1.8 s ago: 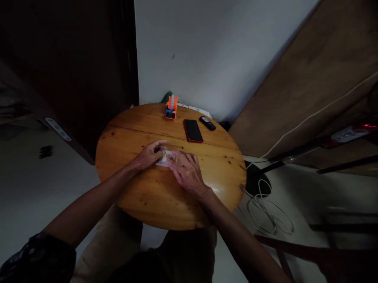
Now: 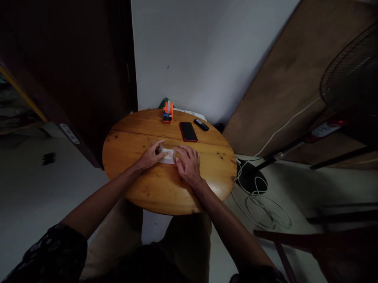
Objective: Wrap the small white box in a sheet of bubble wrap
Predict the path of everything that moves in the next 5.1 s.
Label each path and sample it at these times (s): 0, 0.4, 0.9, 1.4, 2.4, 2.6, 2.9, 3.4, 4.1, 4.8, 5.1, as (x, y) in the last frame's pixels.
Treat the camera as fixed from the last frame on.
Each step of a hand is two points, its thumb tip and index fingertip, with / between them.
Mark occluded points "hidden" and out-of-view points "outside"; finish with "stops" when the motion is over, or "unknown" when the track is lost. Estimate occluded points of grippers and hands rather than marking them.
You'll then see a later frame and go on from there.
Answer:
left hand: (166, 154)/(165, 141) (166, 151)/(164, 141) (152, 152)/(151, 145) (165, 159)/(168, 153) (162, 159)/(166, 152) (163, 159)/(165, 150) (163, 159)/(166, 153) stops
right hand: (176, 159)/(173, 150) (174, 158)/(172, 150) (183, 153)/(178, 147) (179, 142)/(178, 146) (169, 153)/(167, 157) (169, 156)/(167, 160) (174, 153)/(169, 155) (171, 157)/(168, 161) (174, 150)/(171, 152) (168, 153)/(164, 138) (168, 154)/(165, 138)

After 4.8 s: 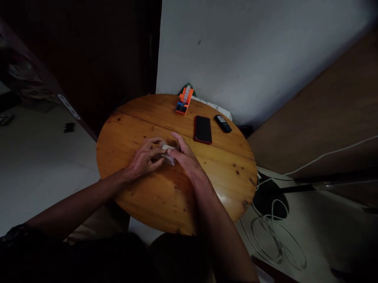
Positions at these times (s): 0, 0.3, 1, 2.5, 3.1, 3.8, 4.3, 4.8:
small white box: (168, 153) (168, 153) (167, 152) (163, 165) (164, 167) (164, 163) (169, 162) (169, 162)
left hand: (161, 156)/(167, 151) (162, 157)/(167, 151) (154, 149)/(158, 144) (161, 156)/(159, 155) (162, 165)/(163, 153) (161, 156)/(162, 148) (148, 143)/(145, 142) (164, 139)/(161, 139)
right hand: (169, 150)/(169, 131) (168, 151)/(170, 131) (178, 145)/(176, 139) (190, 133)/(190, 134) (185, 137)/(194, 126) (172, 141)/(180, 129) (191, 143)/(193, 132) (192, 141)/(186, 139)

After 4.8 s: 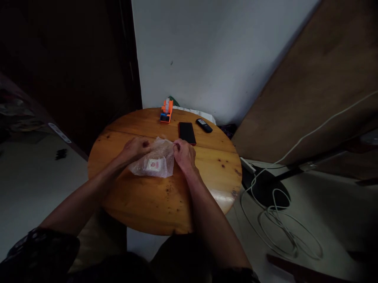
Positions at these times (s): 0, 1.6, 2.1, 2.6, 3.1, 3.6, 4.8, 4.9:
small white box: (154, 165) (154, 165) (154, 165) (155, 161) (196, 147) (201, 157) stops
bubble wrap sheet: (155, 158) (158, 161) (157, 160) (157, 162) (157, 160) (156, 159) (148, 161) (148, 160)
left hand: (151, 148)/(148, 148) (155, 173)/(156, 151) (154, 178)/(155, 156) (157, 180)/(155, 152) (157, 180)/(154, 150) (158, 180)/(155, 152) (146, 182)/(152, 166) (146, 182)/(152, 165)
right hand: (176, 145)/(172, 145) (181, 143)/(178, 143) (181, 143)/(178, 142) (151, 165)/(149, 143) (195, 151)/(197, 141) (169, 162)/(167, 152) (168, 158)/(169, 149) (181, 154)/(183, 142)

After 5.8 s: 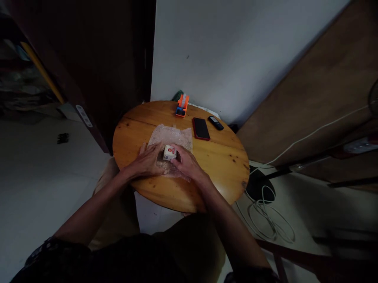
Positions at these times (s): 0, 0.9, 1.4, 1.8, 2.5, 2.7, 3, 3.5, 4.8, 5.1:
bubble wrap sheet: (171, 150) (171, 150) (168, 146) (170, 143) (174, 145) (175, 145) (176, 146) (173, 143) (167, 145) (167, 144)
left hand: (164, 171)/(166, 144) (157, 175)/(162, 154) (159, 165)/(161, 168) (168, 154)/(165, 152) (172, 150)/(168, 153) (172, 150)/(169, 152) (173, 151)/(172, 147) (172, 150)/(173, 146) (153, 151)/(150, 152) (157, 151)/(153, 147)

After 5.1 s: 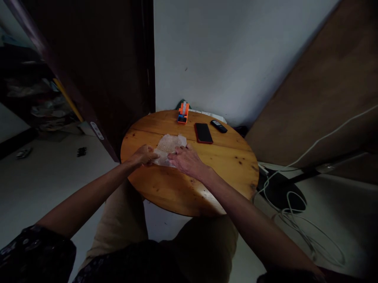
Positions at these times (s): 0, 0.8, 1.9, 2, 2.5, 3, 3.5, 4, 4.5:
small white box: (171, 160) (169, 159) hidden hidden (181, 160) stops
bubble wrap sheet: (169, 150) (172, 148) (177, 146) (177, 144) (185, 154) (183, 153) (181, 151) (179, 149) (180, 148)
right hand: (170, 160)/(170, 160) (170, 161)/(171, 158) (178, 162)/(175, 148) (178, 162)/(174, 147) (190, 159)/(192, 152) (190, 161)/(193, 148) (180, 152)/(185, 145) (179, 162)/(179, 143) (180, 162)/(179, 142)

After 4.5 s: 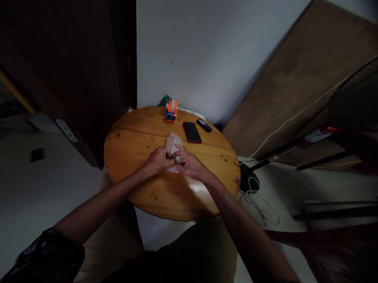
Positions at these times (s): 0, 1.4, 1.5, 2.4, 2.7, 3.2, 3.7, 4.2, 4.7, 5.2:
bubble wrap sheet: (174, 150) (175, 155) (175, 154) (174, 148) (174, 153) (173, 165) (174, 165) (172, 156) stops
left hand: (174, 161)/(170, 159) (175, 163)/(181, 157) (175, 162)/(182, 157) (174, 161)/(178, 154) (171, 161)/(165, 141) (170, 166)/(172, 156) (170, 169)/(174, 156) (171, 153)/(168, 155) (172, 151)/(171, 147) (171, 153)/(168, 139)
right hand: (177, 165)/(173, 143) (179, 140)/(182, 132) (182, 140)/(184, 135) (176, 133)/(178, 134) (179, 141)/(180, 141) (180, 172)/(175, 171) (182, 169)/(176, 168) (174, 145)/(175, 147) (171, 158)/(172, 144) (173, 151)/(174, 140)

